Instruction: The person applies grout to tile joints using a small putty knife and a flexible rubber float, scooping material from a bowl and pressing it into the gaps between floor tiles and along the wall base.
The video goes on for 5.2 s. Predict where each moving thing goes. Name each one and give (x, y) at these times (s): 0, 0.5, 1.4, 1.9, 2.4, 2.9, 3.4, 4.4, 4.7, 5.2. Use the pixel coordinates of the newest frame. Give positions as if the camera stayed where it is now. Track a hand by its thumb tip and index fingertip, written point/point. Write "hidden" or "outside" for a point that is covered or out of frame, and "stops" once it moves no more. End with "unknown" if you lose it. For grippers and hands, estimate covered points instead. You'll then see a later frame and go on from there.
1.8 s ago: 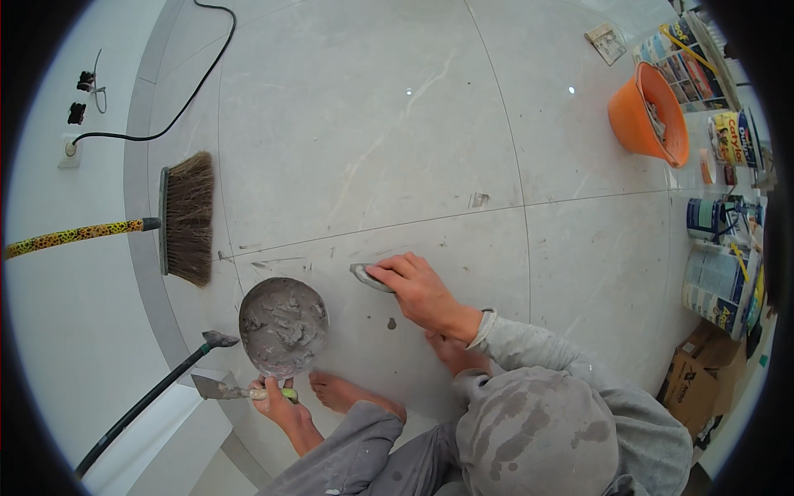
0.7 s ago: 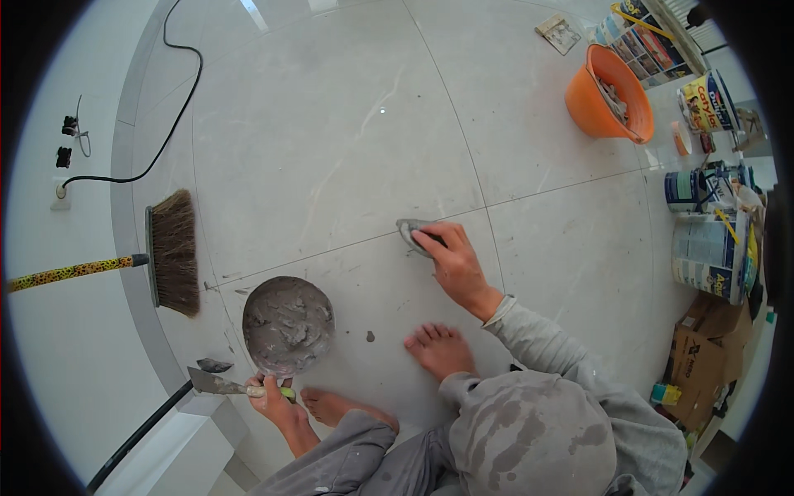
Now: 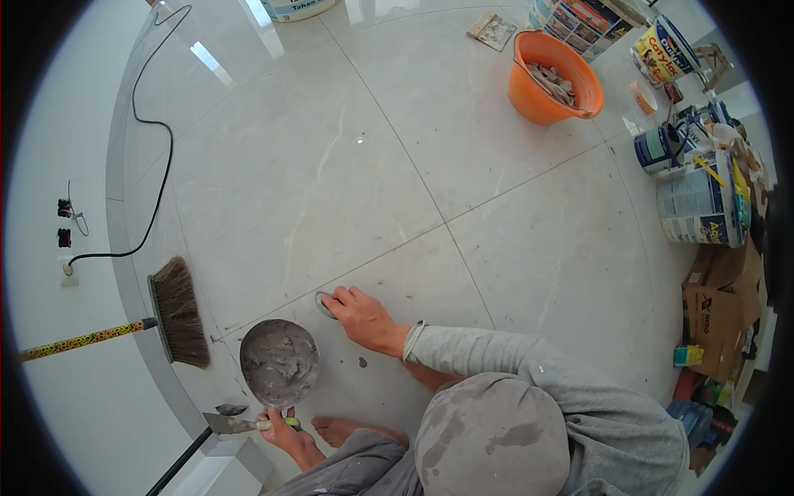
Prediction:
grey rubber grout float: (326, 304) (303, 266) (223, 297) (324, 283) (383, 255) (422, 264) (379, 254) (293, 218) (317, 198) (286, 204)
putty knife with green-tipped handle: (246, 425) (274, 427) (297, 408) (256, 397) (235, 259) (255, 267) stops
round bowl of grout: (279, 361) (280, 372) (291, 361) (271, 346) (277, 238) (273, 249) stops
broom with yellow leopard-print handle: (161, 320) (161, 320) (161, 320) (161, 320) (161, 320) (161, 320) (151, 319) (345, 464) (329, 453) (332, 446)
left hand: (274, 402)/(269, 406) (290, 405)/(284, 410) (306, 388)/(304, 394) (276, 374)/(270, 379) (262, 260)/(251, 262) (130, 312)/(125, 323) (72, 374)/(76, 362) outside outside outside
right hand: (350, 304)/(335, 286) (314, 272)/(297, 258) (228, 289)/(225, 292) (320, 277)/(319, 271) (384, 249)/(379, 240) (426, 262)/(427, 245) (384, 256)/(382, 239) (291, 217)/(282, 202) (314, 194)/(309, 178) (275, 202)/(270, 183)

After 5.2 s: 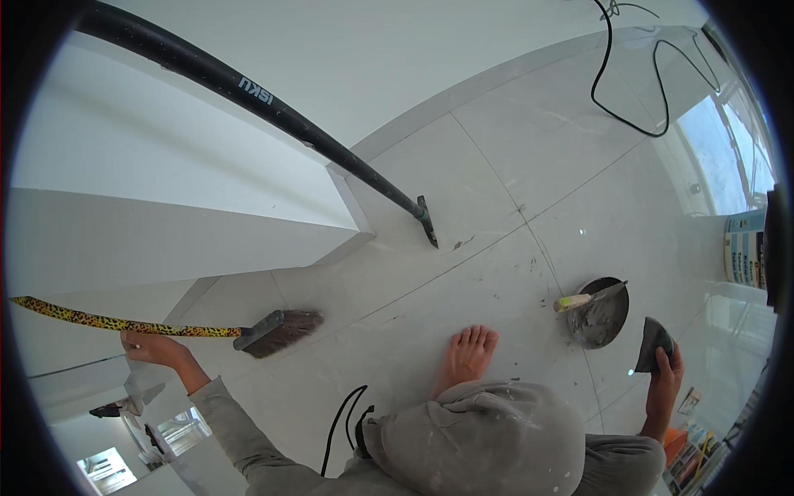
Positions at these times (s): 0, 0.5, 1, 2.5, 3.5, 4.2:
grey rubber grout float: (653, 346) (617, 321) (586, 229) (590, 199) (629, 169) (548, 204)
left hand: (122, 332)/(130, 328) (501, 301)/(510, 281) (549, 319)/(544, 302) (554, 345)/(555, 341) (546, 358)/(549, 352) (563, 336)/(558, 345)
right hand: (663, 345)/(665, 332) (628, 320)/(625, 306) (599, 243)/(597, 227) (607, 203)/(596, 199) (645, 174)/(638, 163) (557, 220)/(556, 208)

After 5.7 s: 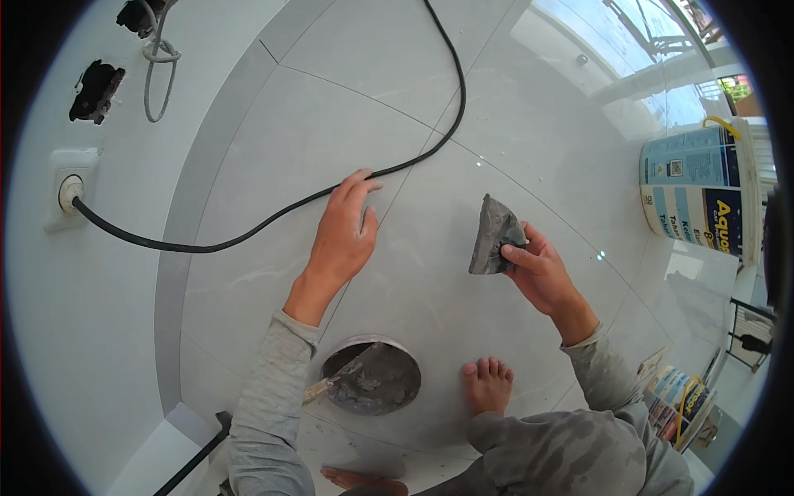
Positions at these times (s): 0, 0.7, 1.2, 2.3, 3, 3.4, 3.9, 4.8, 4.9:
grey rubber grout float: (496, 237) (501, 189) (392, 116) (402, 374) (378, 385) (517, 160) (538, 139) stops
putty knife with green-tipped handle: (335, 378) (335, 378) (338, 385) (372, 418) (362, 439) (359, 342) (469, 60) (385, 205) (364, 246)
black power cable: (310, 198) (310, 198) (290, 185) (330, 138) stops
left hand: (370, 205)/(379, 185) (323, 340)/(314, 311) (328, 406)/(312, 382) (370, 452)/(357, 429) (365, 478)/(348, 462) (354, 378)/(341, 360) (474, 67)/(458, 78) (382, 233)/(369, 235) (358, 277)/(346, 276)
right hand: (506, 242)/(504, 228) (507, 194)/(510, 180) (400, 116)/(392, 104) (416, 381)/(398, 363) (393, 391)/(384, 370) (525, 165)/(527, 153) (541, 148)/(550, 136) stops

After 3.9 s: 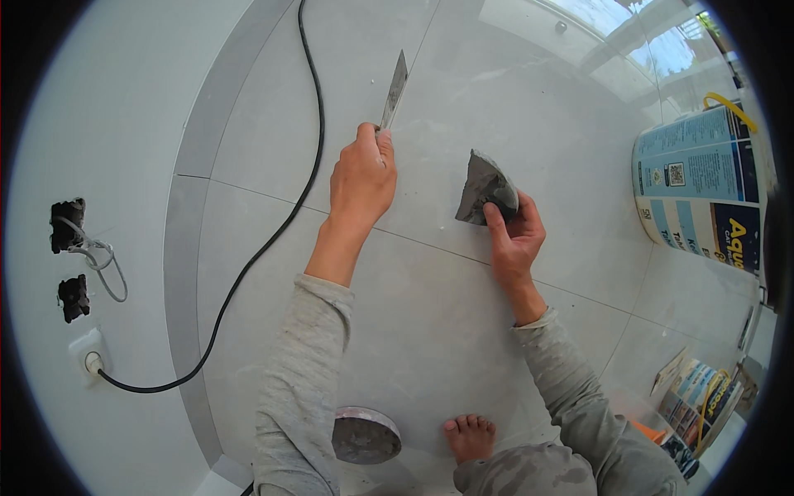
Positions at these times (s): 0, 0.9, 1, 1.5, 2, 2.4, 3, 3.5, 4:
grey rubber grout float: (485, 191) (491, 186) (489, 186) (496, 186) (501, 183) (498, 186) (501, 184) (652, 196) (354, 246)
putty knife with green-tipped handle: (388, 112) (335, 301) (326, 340) (274, 410) (291, 349) (311, 310) (389, 243) (519, 291) (288, 413)
left hand: (387, 128)/(378, 141) (332, 334)/(322, 336) (323, 371)/(313, 370) (289, 420)/(286, 420) (294, 365)/(288, 360) (323, 330)/(333, 326) (417, 239)/(426, 250) (552, 310)/(549, 309) (313, 407)/(314, 398)
right hand: (488, 202)/(501, 181) (495, 199)/(505, 179) (494, 196)/(503, 177) (503, 198)/(508, 181) (510, 193)/(513, 179) (504, 198)/(510, 181) (509, 196)/(514, 183) (655, 215)/(661, 196) (383, 241)/(366, 240)

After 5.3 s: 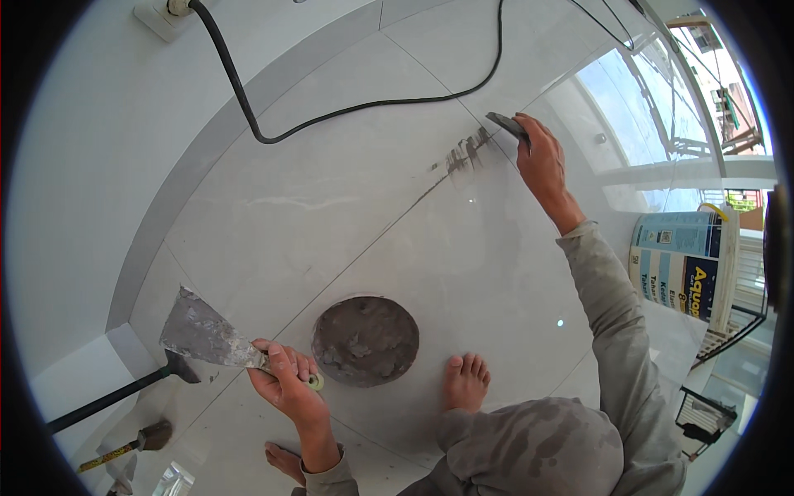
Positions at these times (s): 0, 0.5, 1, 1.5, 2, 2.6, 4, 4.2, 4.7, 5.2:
grey rubber grout float: (507, 126) (427, 200) (456, 161) (310, 266) (240, 329) (198, 290) (175, 255) (193, 306) (171, 262) (160, 251)
putty knife with green-tipped handle: (233, 351) (216, 359) (195, 375) (169, 418) (194, 444) (215, 445) (214, 457) (218, 459) (220, 451) (220, 452)
left hand: (272, 343)/(269, 336) (246, 347)/(245, 342) (224, 361)/(222, 356) (184, 411)/(190, 407) (202, 437)/(210, 431) (217, 435)/(223, 428) (217, 444)/(222, 439) (219, 446)/(223, 440) (222, 441)/(229, 435) (222, 440)/(229, 437)
right hand: (526, 130)/(518, 114) (453, 218)/(441, 198) (476, 176)/(462, 156) (335, 262)/(311, 252) (255, 313)/(248, 323) (213, 273)/(199, 281) (188, 257)/(177, 254) (207, 310)/(192, 304) (180, 263)/(170, 257) (165, 235)/(158, 241)

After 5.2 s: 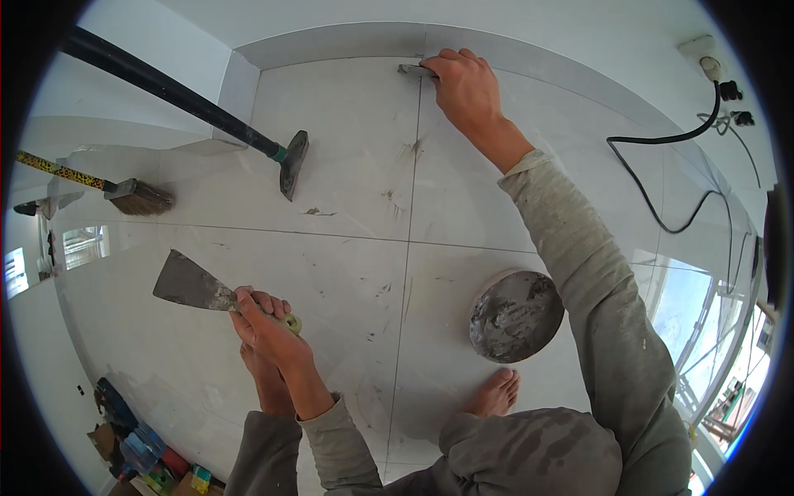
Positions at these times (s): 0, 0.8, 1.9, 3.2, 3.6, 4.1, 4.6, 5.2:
grey rubber grout float: (417, 71) (404, 259) (377, 235) (415, 72) (414, 61) (466, 183) (540, 182) (527, 206)
putty knife with green-tipped handle: (220, 296) (230, 296) (285, 276) (318, 254) (326, 249) (353, 258) (455, 263) (459, 257)
left hand: (240, 287)/(250, 291) (245, 291)/(257, 289) (294, 296)/(290, 284) (331, 280)/(330, 266) (336, 277)/(336, 262) (356, 279)/(354, 270) (442, 296)/(441, 298) (451, 291)/(451, 292)
right hand: (442, 68)/(429, 63) (431, 266)/(415, 261) (394, 238)/(384, 228) (446, 84)/(435, 77) (443, 60)/(434, 59) (479, 195)/(467, 187) (558, 205)/(543, 186) (528, 240)/(518, 216)

